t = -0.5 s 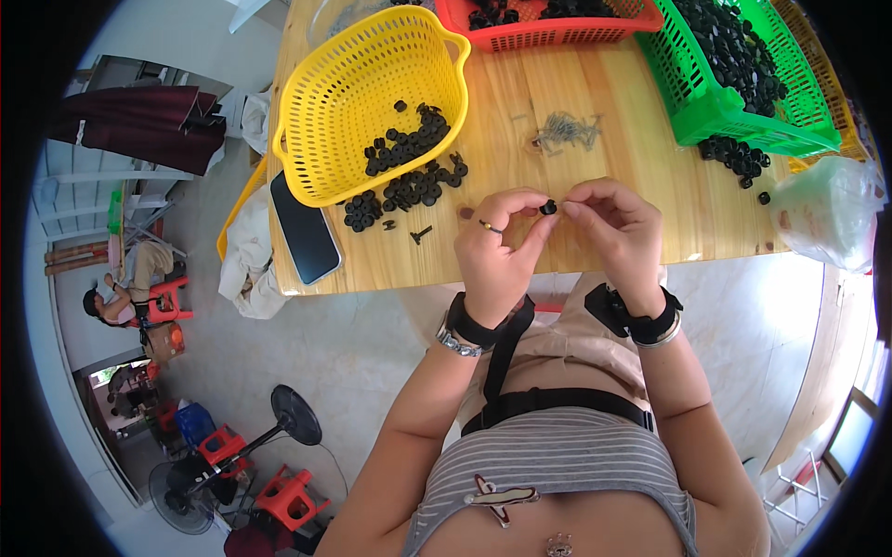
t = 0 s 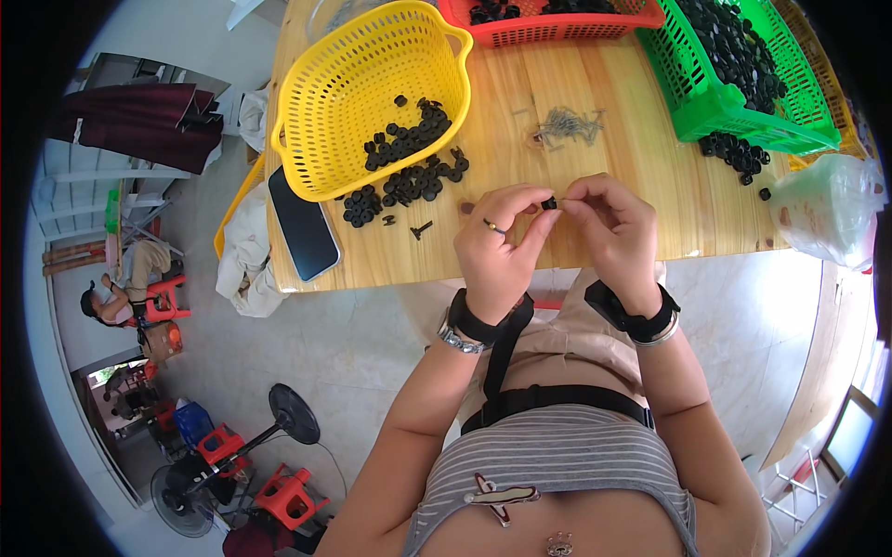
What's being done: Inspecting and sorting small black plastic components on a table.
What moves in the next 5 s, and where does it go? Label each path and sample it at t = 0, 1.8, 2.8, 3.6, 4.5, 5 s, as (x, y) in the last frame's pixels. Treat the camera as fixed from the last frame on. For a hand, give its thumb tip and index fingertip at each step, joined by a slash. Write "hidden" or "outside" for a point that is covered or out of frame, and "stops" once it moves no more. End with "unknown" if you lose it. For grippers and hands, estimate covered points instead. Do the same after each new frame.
round black plastic cap: hidden hidden hidden (578, 194) (566, 197) (560, 203)
left hand: (551, 216)/(542, 199) (536, 201)/(538, 178) (544, 205)/(546, 192) (556, 223)/(551, 201) (561, 223)/(543, 209) (559, 223)/(541, 214)
right hand: (570, 208)/(573, 201) (640, 185)/(643, 162) (720, 149)/(726, 140) (580, 212)/(580, 182) (575, 211)/(565, 185) (572, 212)/(556, 193)

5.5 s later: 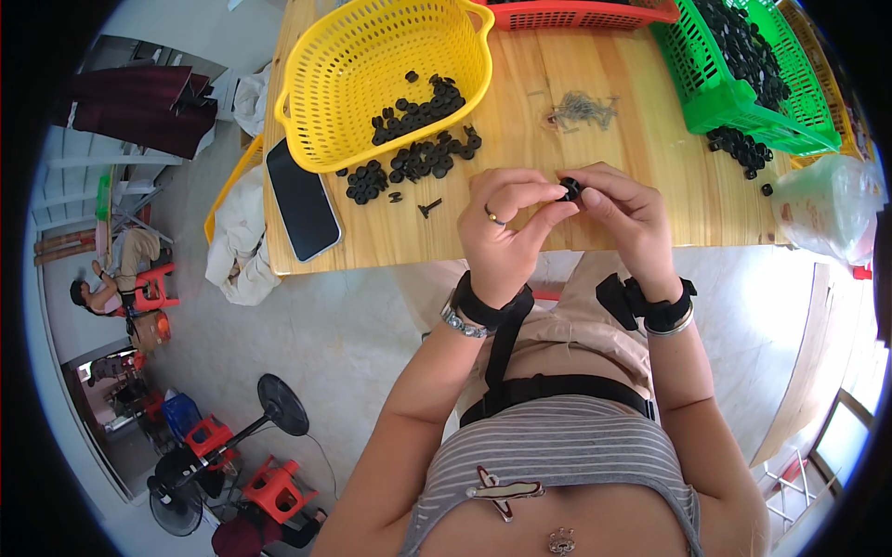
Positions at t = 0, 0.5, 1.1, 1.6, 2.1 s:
left hand: (574, 211)/(554, 198) (579, 218)/(569, 170) (570, 214)/(568, 176) (571, 207)/(572, 178) (570, 213)/(572, 184)
right hand: (586, 198)/(564, 179) (584, 203)/(559, 186) (582, 204)/(562, 191) (566, 233)/(558, 193) (564, 230)/(560, 200)

